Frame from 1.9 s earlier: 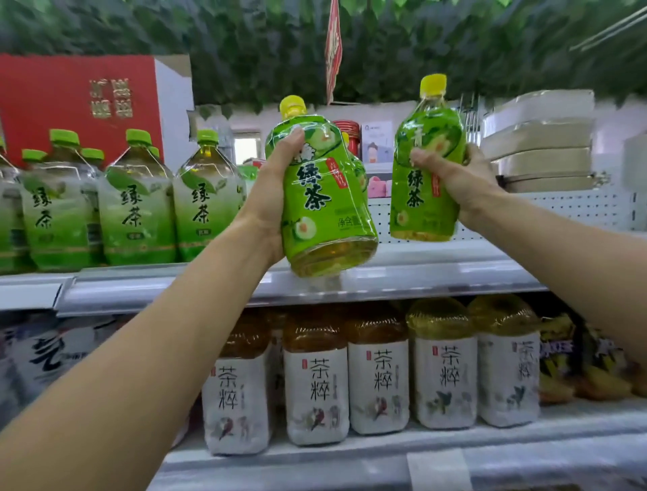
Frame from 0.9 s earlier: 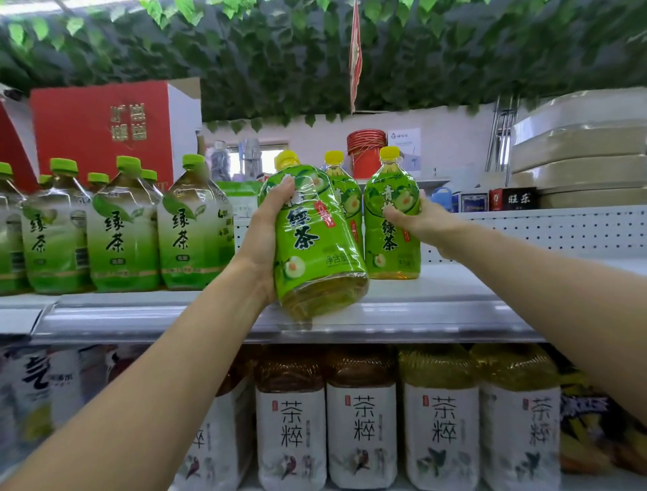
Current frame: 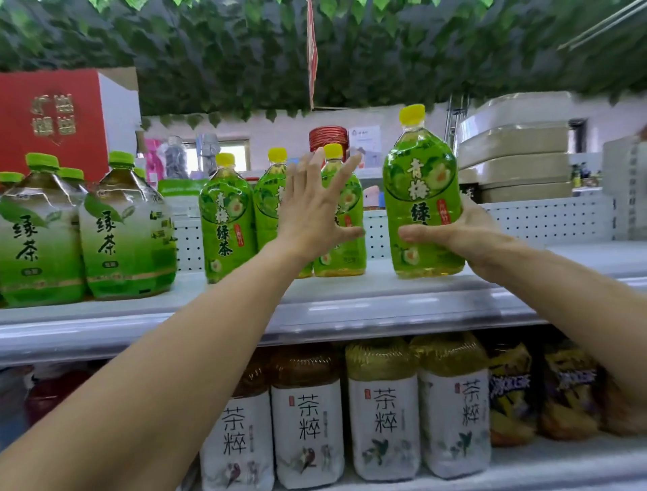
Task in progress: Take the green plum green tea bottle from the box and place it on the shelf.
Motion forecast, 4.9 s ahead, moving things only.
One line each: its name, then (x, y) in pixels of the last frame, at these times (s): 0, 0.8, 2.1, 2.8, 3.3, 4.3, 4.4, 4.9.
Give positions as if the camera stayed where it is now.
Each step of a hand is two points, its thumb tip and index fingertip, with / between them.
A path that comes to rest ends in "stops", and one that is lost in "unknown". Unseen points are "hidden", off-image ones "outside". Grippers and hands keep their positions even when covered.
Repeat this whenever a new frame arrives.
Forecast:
green plum tea bottle with yellow cap: (423, 197) (394, 213) hidden hidden hidden hidden hidden hidden
left hand: (366, 228)/(354, 149) (358, 262)/(356, 179) outside unknown
right hand: (398, 233)/(418, 201) (370, 242)/(398, 225) outside outside outside outside outside unknown

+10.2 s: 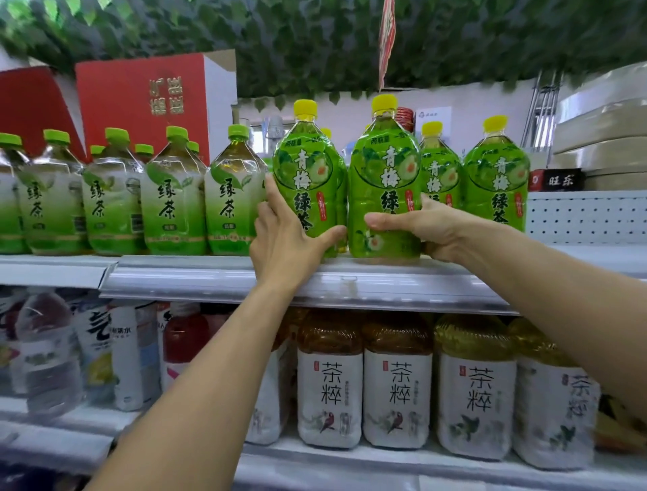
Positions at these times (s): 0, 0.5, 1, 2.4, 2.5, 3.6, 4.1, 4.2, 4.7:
left hand: (346, 224)/(265, 169) (344, 221)/(266, 170) outside/(88, 384) outside outside outside outside outside outside
right hand: (359, 220)/(400, 193) (365, 224)/(416, 199) (234, 477)/(268, 378) outside outside outside outside outside outside

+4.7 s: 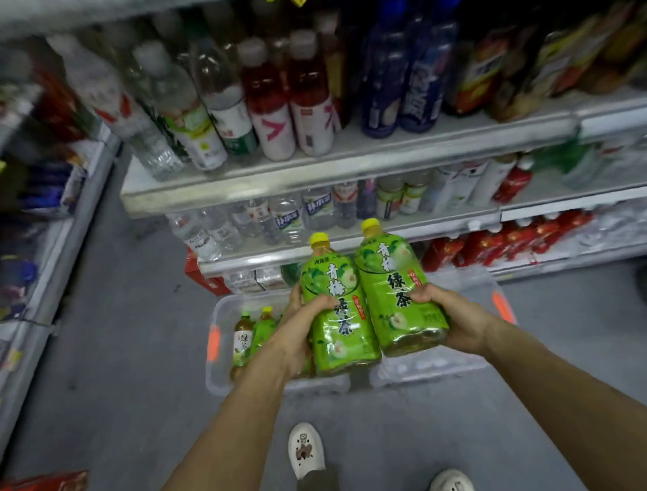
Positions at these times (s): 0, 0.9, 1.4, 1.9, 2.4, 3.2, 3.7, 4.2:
green plum tea bottle with yellow cap: (337, 307) outside outside outside hidden hidden hidden hidden
green plum tea bottle with yellow cap: (398, 291) outside hidden hidden hidden hidden hidden hidden
left hand: (350, 304)/(326, 280) outside unknown
right hand: (413, 306)/(389, 299) outside unknown

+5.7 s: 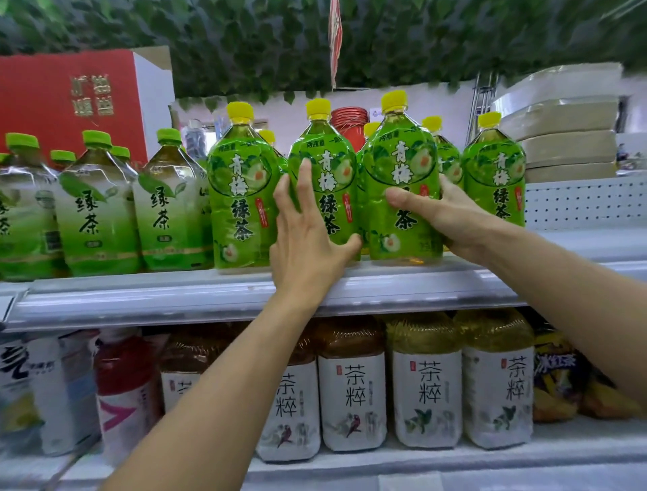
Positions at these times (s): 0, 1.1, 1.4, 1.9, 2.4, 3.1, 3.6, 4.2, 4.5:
green plum tea bottle with yellow cap: (401, 184) (390, 195) (390, 195) hidden hidden hidden hidden hidden hidden
left hand: (359, 235)/(307, 158) outside/(245, 371) outside unknown
right hand: (381, 189)/(411, 169) outside/(377, 354) outside unknown

